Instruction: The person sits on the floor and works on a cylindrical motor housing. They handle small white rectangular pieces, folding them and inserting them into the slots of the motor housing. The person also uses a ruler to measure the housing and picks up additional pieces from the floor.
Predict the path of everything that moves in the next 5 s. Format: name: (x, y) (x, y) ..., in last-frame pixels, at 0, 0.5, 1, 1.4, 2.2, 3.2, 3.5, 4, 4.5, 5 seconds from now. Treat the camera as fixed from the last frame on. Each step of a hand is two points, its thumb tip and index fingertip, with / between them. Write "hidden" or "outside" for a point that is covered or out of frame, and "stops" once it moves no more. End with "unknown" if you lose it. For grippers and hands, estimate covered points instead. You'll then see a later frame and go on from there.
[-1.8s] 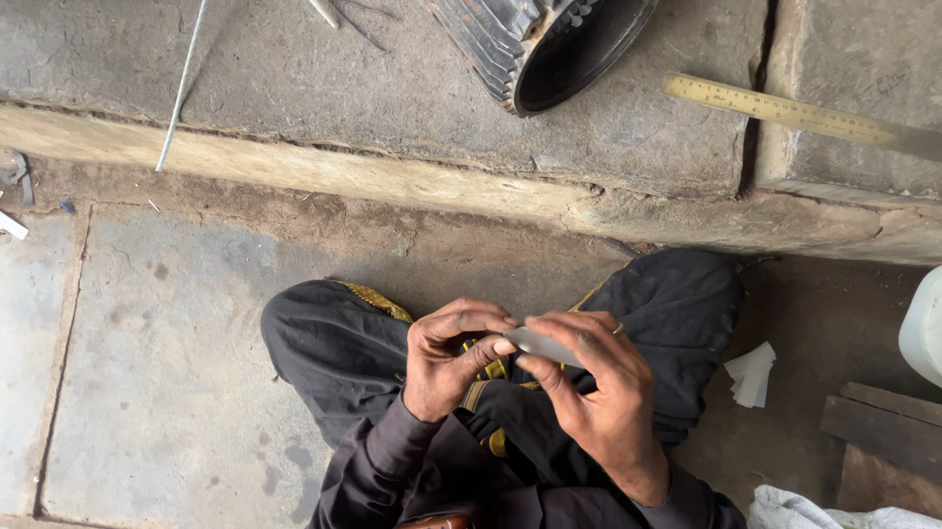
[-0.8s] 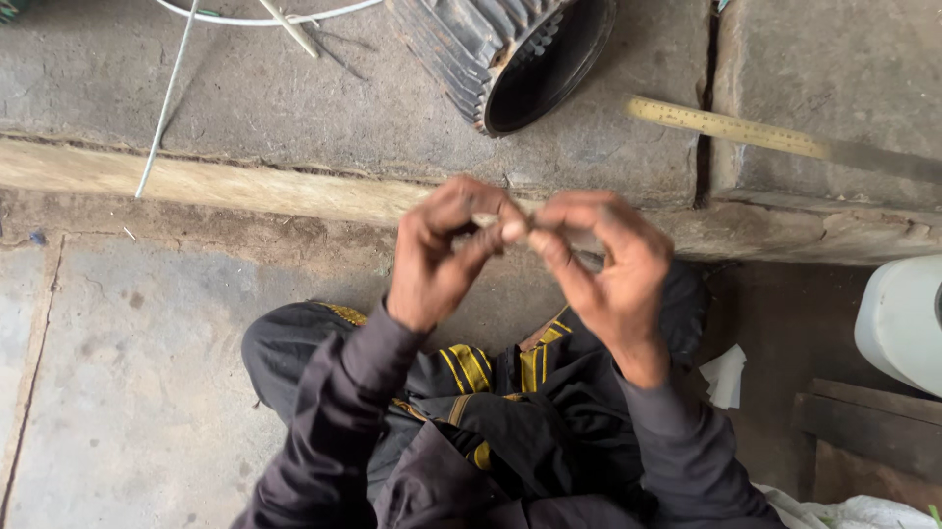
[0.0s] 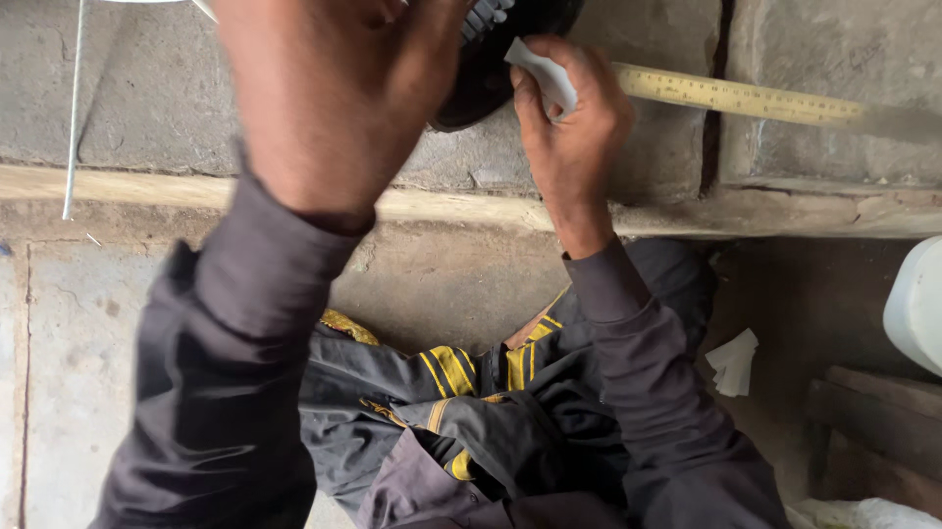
white rectangular insulation piece: (545, 73) (519, 259) (505, 259) (495, 278) (532, 296) (531, 297) (517, 336) (524, 327) (532, 317) (539, 307)
left hand: outside (479, 260)/(486, 237) (473, 273)/(483, 251) (463, 301)/(481, 269) (482, 309)/(484, 288) (485, 325)/(477, 289) (468, 357)/(436, 291) (472, 358)/(433, 272) (486, 365)/(464, 282) (465, 368)/(455, 330)
right hand: (523, 80)/(533, 54) (507, 263)/(512, 227) (514, 267)/(498, 243) (501, 292)/(505, 269) (518, 297)/(503, 264) (515, 296)/(508, 264) (490, 327)/(490, 301) (482, 329)/(485, 306) (489, 330)/(489, 313) (519, 314)/(517, 302)

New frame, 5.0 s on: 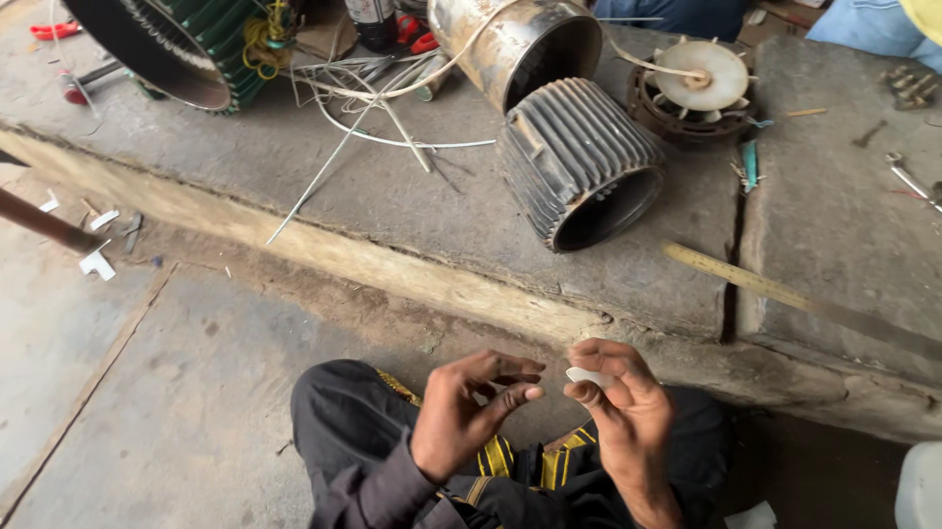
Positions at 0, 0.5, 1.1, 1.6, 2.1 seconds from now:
white rectangular insulation piece: (589, 376) (572, 384) (572, 402) (559, 411) (560, 389)
left hand: (539, 390)/(538, 362) (549, 395)/(552, 373) (532, 415)/(543, 404) (537, 436)/(545, 411) (545, 402)/(541, 383)
right hand: (572, 381)/(575, 367) (562, 400)/(570, 364) (564, 423)/(562, 388) (570, 427)/(569, 410) (574, 408)/(579, 388)

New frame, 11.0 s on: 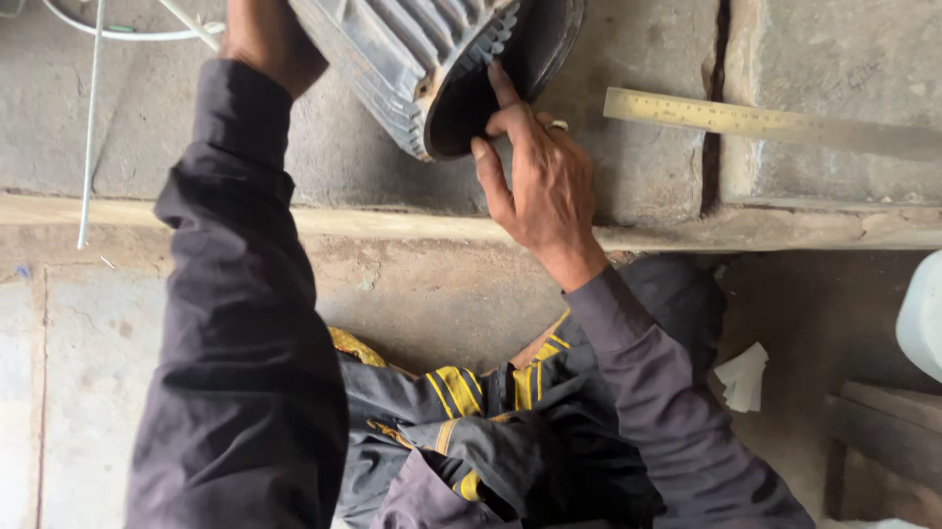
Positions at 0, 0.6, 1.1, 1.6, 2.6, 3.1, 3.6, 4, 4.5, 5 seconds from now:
ribbed grey motor housing: (434, 62) (435, 75) (434, 77) (425, 65) (435, 26) stops
white rectangular insulation piece: hidden hidden hidden hidden hidden (753, 363) (766, 372) (763, 362) (634, 189) (471, 377)
small stack of white insulation strips: (743, 376) (743, 376) (743, 376) (743, 376) (743, 376) (759, 378) (793, 391) (793, 377) (684, 155) (597, 186)
right hand: (480, 142)/(493, 98) (486, 149)/(501, 125) (486, 151)/(502, 140) (503, 150)/(522, 151) (720, 388)/(757, 386) (737, 372)/(753, 371) (762, 386)/(762, 378) (767, 375)/(768, 369) (648, 193)/(646, 176) (485, 387)/(479, 375)

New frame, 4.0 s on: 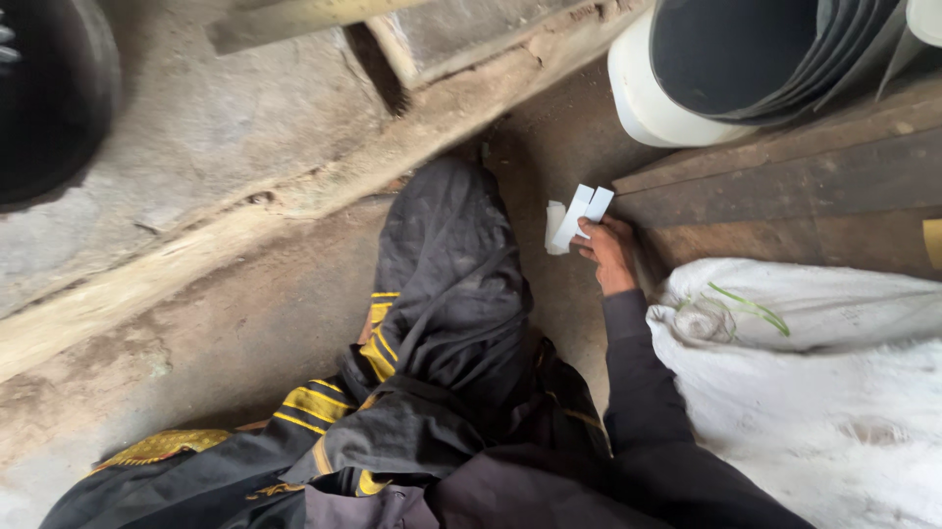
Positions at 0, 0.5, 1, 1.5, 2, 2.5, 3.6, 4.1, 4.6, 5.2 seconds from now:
white rectangular insulation piece: (575, 213) (282, 109) (278, 371) (326, 338) (299, 254) (217, 167) (188, 112) (190, 109) (201, 114) (208, 52)
small stack of white insulation strips: (595, 210) (293, 54) (260, 121) stops
left hand: (130, 481)/(156, 456) (105, 510)/(130, 473) (269, 335)/(279, 317) (316, 291)/(320, 280) (242, 222)/(245, 213) (145, 126)/(157, 130) (122, 74)/(108, 50) (135, 83)/(106, 55) (134, 80)/(125, 58) (35, 186)/outside
right hand: (582, 222)/(583, 217) (291, 104)/(287, 91) (292, 370)/(291, 365) (315, 336)/(311, 323) (301, 240)/(305, 236) (194, 120)/(194, 121) (176, 56)/(177, 54) (158, 55)/(162, 36) (189, 61)/(190, 60) (193, 10)/outside

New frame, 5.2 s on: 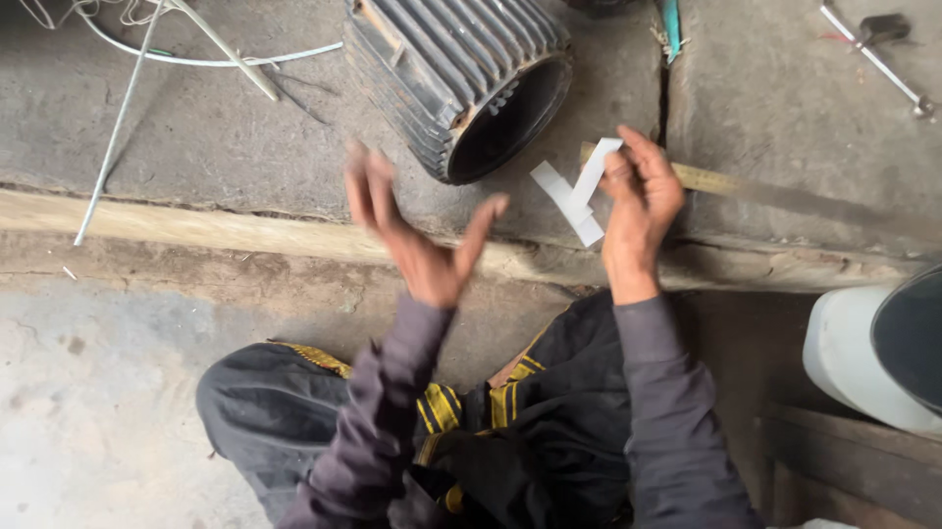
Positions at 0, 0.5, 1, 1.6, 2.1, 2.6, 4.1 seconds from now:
ribbed grey motor housing: (461, 85) (486, 75) (488, 60) (482, 81) stops
white rectangular insulation piece: (593, 173) (588, 174) (546, 122) (487, 204) (491, 214) (490, 208) (484, 204)
left hand: (497, 196)/(373, 173) (470, 193)/(373, 47) (471, 170)/(379, 22) (489, 190)/(484, 171) (479, 182)/(480, 176) (479, 185)/(476, 168) (480, 182)/(475, 165)
right hand: (609, 154)/(616, 137) (610, 144)/(610, 140) (578, 119)/(590, 105) (501, 176)/(502, 167) (496, 184)/(496, 176) (492, 190)/(495, 174) (494, 173)/(498, 164)

